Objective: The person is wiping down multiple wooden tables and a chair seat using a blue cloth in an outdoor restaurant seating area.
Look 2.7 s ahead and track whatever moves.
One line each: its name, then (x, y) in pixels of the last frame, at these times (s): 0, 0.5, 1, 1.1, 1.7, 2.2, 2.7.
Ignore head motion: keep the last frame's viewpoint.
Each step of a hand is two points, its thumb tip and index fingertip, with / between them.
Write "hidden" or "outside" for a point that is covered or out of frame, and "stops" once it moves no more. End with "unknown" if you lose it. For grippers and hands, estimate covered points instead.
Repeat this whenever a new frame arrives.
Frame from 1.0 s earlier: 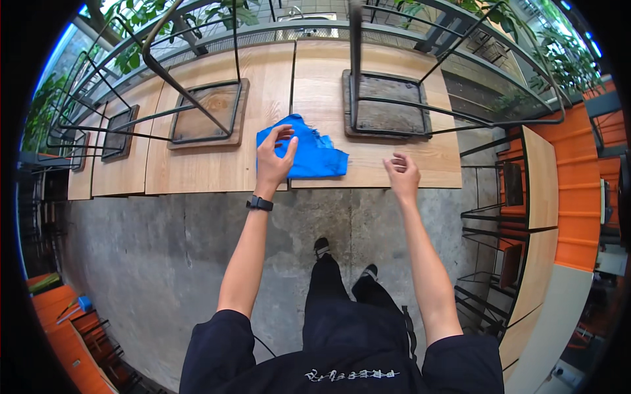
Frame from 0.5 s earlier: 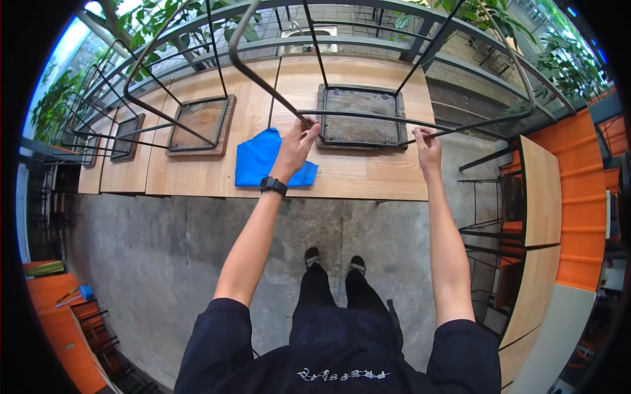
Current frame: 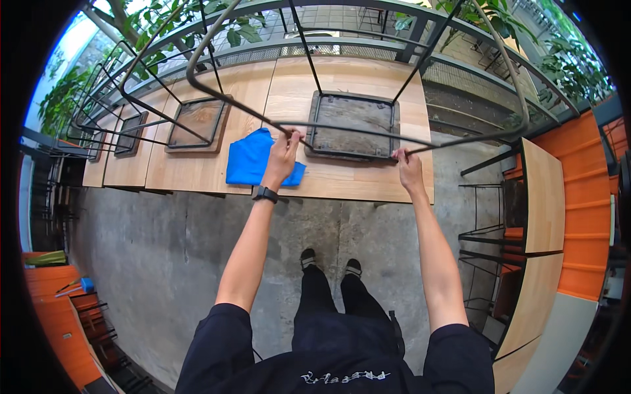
black metal stool with wooden seat: (354, 124) (363, 144) (367, 170) (370, 174) (369, 224) (333, 310) (325, 362)
left hand: (298, 133)/(299, 135) (311, 163)/(314, 163) (319, 179)/(321, 181) (322, 184)/(323, 185) (318, 206)/(324, 215) (276, 302)/(282, 305) (253, 359)/(264, 356)
right hand: (398, 147)/(395, 155) (391, 175)/(391, 179) (417, 187)/(415, 191) (424, 189)/(420, 194) (447, 212)/(431, 222) (435, 297)/(414, 297) (417, 357)/(398, 353)

